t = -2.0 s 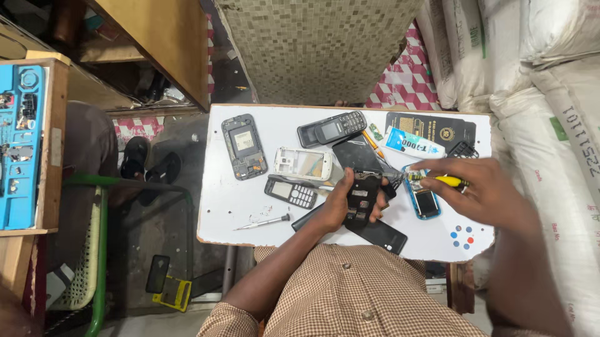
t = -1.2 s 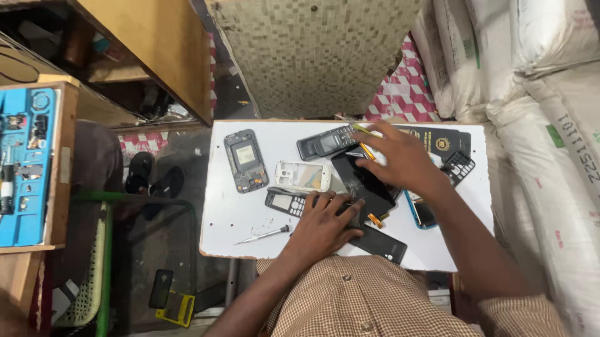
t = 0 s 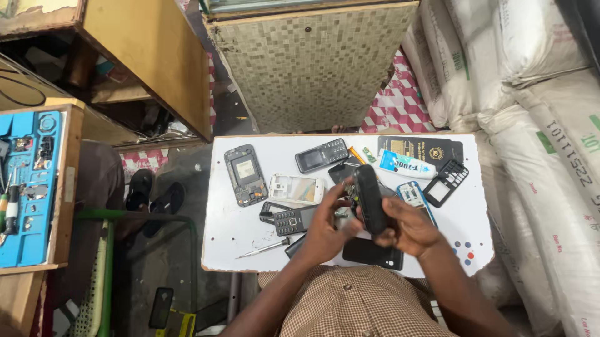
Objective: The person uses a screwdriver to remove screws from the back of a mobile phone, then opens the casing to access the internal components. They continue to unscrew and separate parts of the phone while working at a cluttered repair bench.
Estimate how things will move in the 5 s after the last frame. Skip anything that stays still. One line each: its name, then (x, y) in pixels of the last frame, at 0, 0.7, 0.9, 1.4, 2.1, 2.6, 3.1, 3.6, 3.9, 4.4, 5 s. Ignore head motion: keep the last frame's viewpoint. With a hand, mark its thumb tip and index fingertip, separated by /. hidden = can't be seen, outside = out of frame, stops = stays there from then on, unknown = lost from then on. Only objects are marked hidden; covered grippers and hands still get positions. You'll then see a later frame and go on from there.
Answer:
yellow-handled screwdriver: hidden (388, 223) (382, 226) (373, 230) (371, 233) (376, 230) (376, 230) (375, 231) (373, 233) stops
rounded black feature phone: (369, 198) (326, 185) (329, 188) (316, 191) (319, 194) (318, 194) (318, 193) (317, 192) (318, 189) (325, 188) (321, 185)
left hand: (362, 226)/(352, 180) (313, 182)/(324, 165) (318, 184)/(324, 166) (318, 203)/(323, 182) (321, 198)/(324, 185) (319, 197)/(323, 185) (318, 195)/(324, 184) (303, 182)/(330, 176) (299, 182)/(335, 187) (318, 178)/(337, 180) (316, 176)/(332, 173)
right hand: (391, 199)/(368, 209) (380, 223)/(370, 210) (373, 231)/(369, 203) (363, 237)/(355, 209) (364, 239)/(351, 211) (370, 235)/(357, 208) (370, 234)/(357, 208) (366, 235)/(357, 208) (363, 238)/(356, 209) (360, 240)/(351, 211) (362, 236)/(350, 209)

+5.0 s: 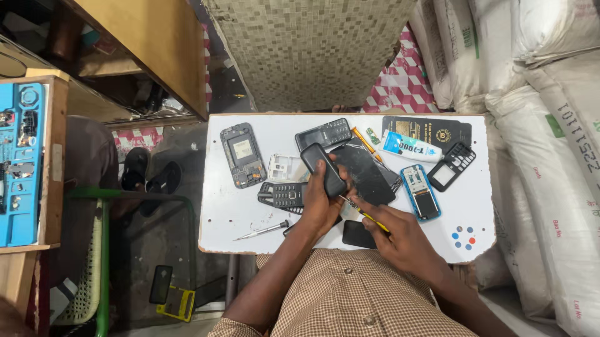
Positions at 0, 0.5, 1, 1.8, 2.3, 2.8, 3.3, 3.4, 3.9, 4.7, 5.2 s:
yellow-handled screwdriver: (373, 220) (374, 223) (376, 217) (376, 208) (392, 202) (379, 209) (379, 212) (382, 214) (397, 218) (392, 221) (392, 219)
rounded black feature phone: (323, 170) (321, 170) (324, 173) (344, 184) (342, 183) (327, 183) (333, 189) (335, 191) (326, 183) (331, 184) (333, 185)
rounded black phone back cover: hidden hidden hidden hidden (373, 186) (362, 195) (364, 197) (363, 197) (359, 220) stops
left hand: (318, 161)/(335, 158) (317, 163)/(332, 162) (309, 168)/(334, 162) (329, 194)/(354, 176) (324, 185)/(356, 174) (300, 172)/(341, 177) (307, 181)/(351, 178) (312, 185)/(350, 179) (302, 174)/(339, 174) (308, 168)/(348, 176) (312, 170)/(350, 175)
right hand: (364, 223)/(353, 196) (363, 220)/(353, 194) (367, 219)/(360, 193) (354, 217)/(365, 190) (373, 211)/(381, 180) (363, 217)/(368, 193) (362, 219)/(369, 194) (365, 216)/(368, 196) (387, 218)/(384, 202) (384, 222)/(376, 209) (385, 221)/(378, 206)

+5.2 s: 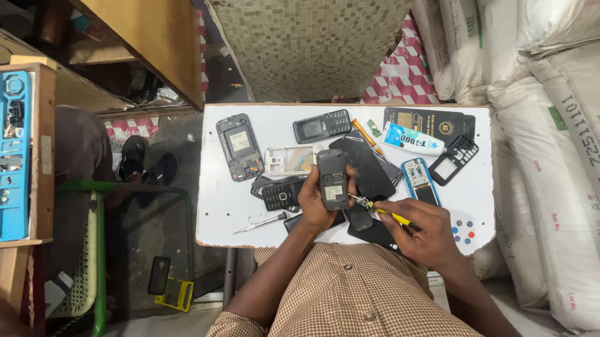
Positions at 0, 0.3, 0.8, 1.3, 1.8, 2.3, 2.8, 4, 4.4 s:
yellow-handled screwdriver: (392, 215) (393, 214) (392, 212) (393, 213) (397, 215) (395, 212) (403, 209) (393, 197) (386, 189)
rounded black feature phone: (333, 180) (337, 182) (339, 183) (339, 185) (341, 184) (336, 171) (345, 181) stops
left hand: (311, 165)/(349, 170) (319, 170)/(348, 169) (319, 172)/(350, 168) (319, 171)/(354, 162) (322, 169)/(355, 161) (313, 156)/(330, 133) (328, 167)/(351, 154) (337, 174)/(355, 163) (335, 169)/(350, 159)
right hand: (385, 217)/(378, 201) (385, 214)/(379, 199) (387, 213)/(380, 198) (387, 215)/(381, 200) (390, 216)/(384, 203) (388, 215)/(383, 200) (394, 211)/(391, 198) (390, 197)/(384, 184) (380, 187)/(375, 175)

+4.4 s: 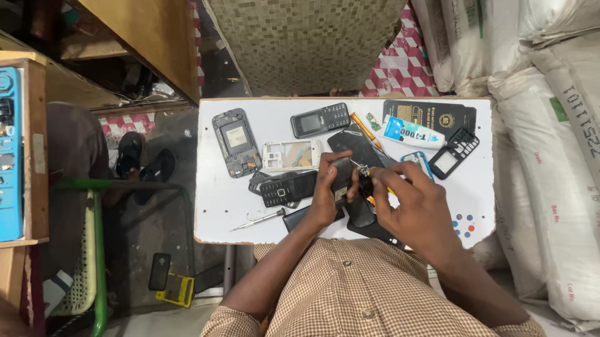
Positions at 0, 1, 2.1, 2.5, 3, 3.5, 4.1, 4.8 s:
yellow-handled screwdriver: (384, 185) (384, 155) (365, 147) (371, 145) (360, 147) (362, 145) stops
left hand: (333, 166)/(348, 156) (339, 162)/(349, 153) (326, 156)/(343, 151) stops
right hand: (378, 184)/(374, 172) (379, 158)/(405, 137) (355, 158)/(378, 139) (361, 154)/(385, 137) (357, 156)/(371, 139) (360, 157)/(377, 137) (359, 154)/(376, 136) (365, 154)/(381, 134)

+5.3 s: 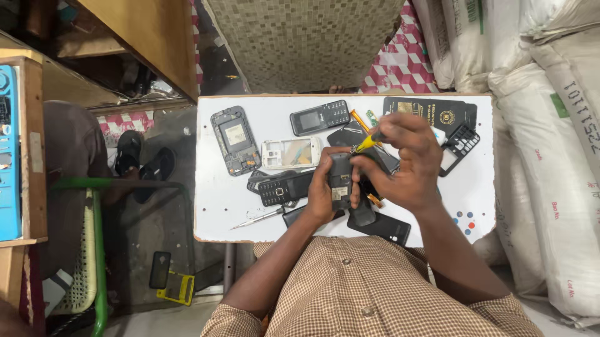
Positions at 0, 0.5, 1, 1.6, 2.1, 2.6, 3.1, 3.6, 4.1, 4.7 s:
yellow-handled screwdriver: (369, 141) (367, 143) (366, 143) (358, 148) (366, 144) (365, 141) (357, 148) (361, 140) (371, 140) (370, 142)
right hand: (366, 156)/(385, 132) (365, 153)/(382, 133) (362, 158)/(381, 135) (360, 155)/(370, 138) (361, 161)/(377, 138) (359, 153)/(374, 133) (356, 158)/(369, 138) (356, 155)/(372, 131) (363, 150)/(388, 127) (362, 150)/(384, 130)

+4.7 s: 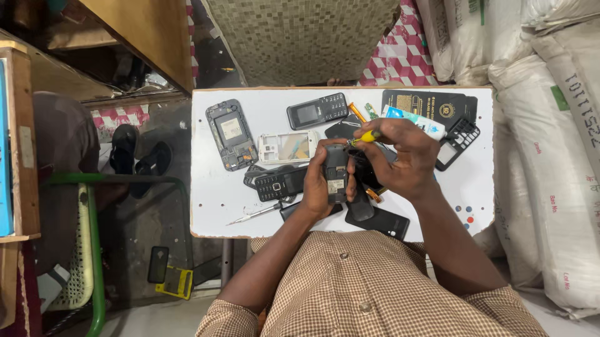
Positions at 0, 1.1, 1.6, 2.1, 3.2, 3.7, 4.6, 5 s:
yellow-handled screwdriver: (369, 137) (383, 150) (360, 152) (355, 138) (361, 139) (356, 146) (364, 141) (370, 132)
right hand: (361, 146)/(384, 125) (371, 152)/(417, 149) (354, 154)/(376, 152) (348, 141)/(361, 131) (357, 148)/(373, 132) (356, 150)/(366, 140) (352, 150)/(376, 138) (367, 142)/(387, 124)

